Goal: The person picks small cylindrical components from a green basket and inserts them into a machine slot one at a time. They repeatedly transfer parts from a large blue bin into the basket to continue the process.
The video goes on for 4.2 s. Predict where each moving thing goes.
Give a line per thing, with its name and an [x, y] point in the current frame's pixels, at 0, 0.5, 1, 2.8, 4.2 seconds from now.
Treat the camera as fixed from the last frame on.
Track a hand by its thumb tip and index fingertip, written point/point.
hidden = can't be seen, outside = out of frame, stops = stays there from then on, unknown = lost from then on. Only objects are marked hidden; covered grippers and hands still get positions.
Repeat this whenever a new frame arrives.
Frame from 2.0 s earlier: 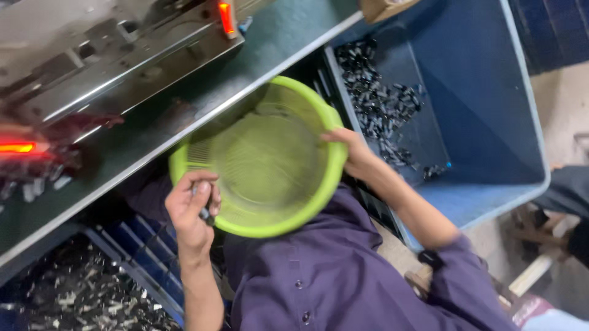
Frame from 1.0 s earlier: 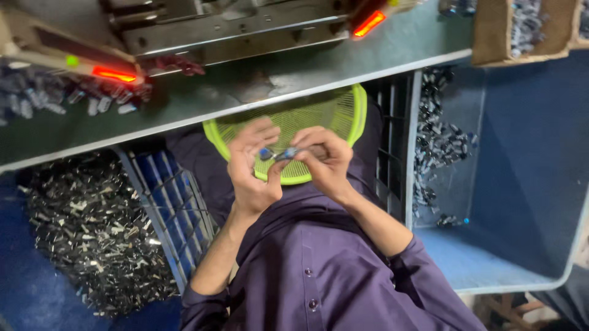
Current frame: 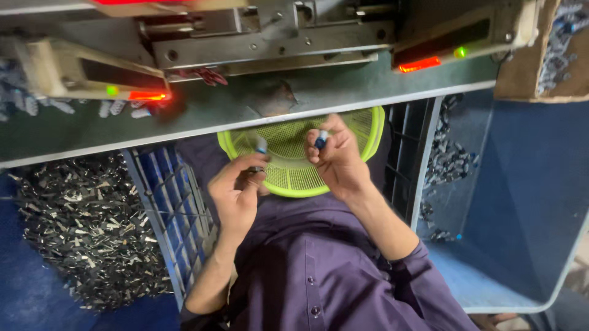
green plastic basket: [302, 143] [302, 143] [302, 143] [290, 150] [371, 156]
small grey and blue cylindrical component: [321, 140] [281, 15] hidden hidden hidden
small grey and blue cylindrical component: [260, 147] [273, 170] [272, 167] hidden hidden
left hand: [262, 167]/[262, 163] [261, 179]/[272, 183] [269, 171]/[263, 164] [302, 207]/[289, 187] [427, 191]/[431, 189]
right hand: [319, 143]/[327, 128] [301, 15]/[282, 6] [280, 165]/[280, 155] [317, 67]/[311, 61] [396, 231]/[419, 233]

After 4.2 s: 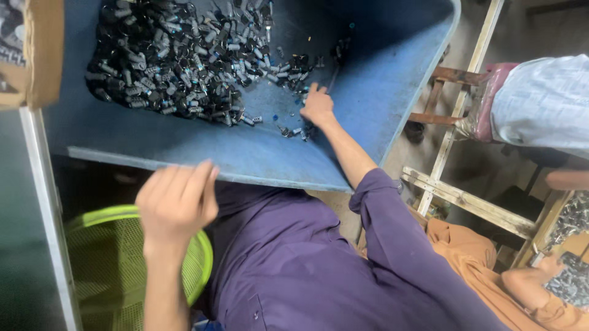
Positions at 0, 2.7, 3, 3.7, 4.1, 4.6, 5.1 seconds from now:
left hand: [211, 169]/[207, 166] [200, 111]/[197, 111] [200, 112]/[197, 113] [190, 104]/[172, 54] [157, 116]/[140, 33] [163, 110]/[150, 33] [170, 106]/[151, 46]

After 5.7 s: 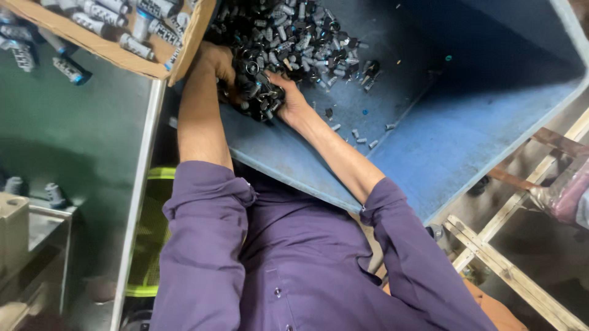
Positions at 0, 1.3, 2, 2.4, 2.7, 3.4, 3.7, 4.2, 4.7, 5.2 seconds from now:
bunch of grey cylindrical components: [255, 85] [310, 132] [180, 229] [190, 214] stops
left hand: [240, 104]/[228, 70] [274, 189]/[284, 90] [191, 250]/[154, 239] [195, 232]/[167, 202] [180, 284]/[172, 282] [224, 289]/[218, 292] [227, 252]/[223, 244] [232, 238]/[231, 225] [226, 242]/[218, 230] [221, 246]/[221, 234]
right hand: [261, 64]/[253, 60] [320, 170]/[304, 128] [188, 250]/[185, 192] [248, 183]/[242, 171] [325, 84]/[326, 75] [283, 74]/[284, 66] [240, 72]/[241, 61] [212, 56]/[212, 23] [211, 72]/[204, 38] [210, 88]/[200, 59]

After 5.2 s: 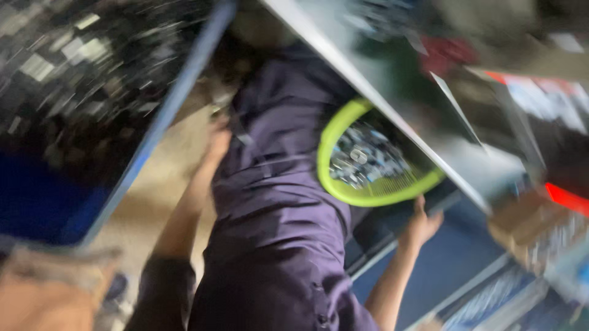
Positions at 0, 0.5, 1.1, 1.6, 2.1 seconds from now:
left hand: [227, 109]/[234, 107] [305, 189]/[307, 192] [399, 208]/[414, 214] [394, 189]/[413, 205] [394, 209]/[411, 217]
right hand: [418, 196]/[430, 194] [387, 222]/[398, 225] [342, 233]/[354, 258] [369, 203]/[395, 231] [390, 195]/[405, 216]

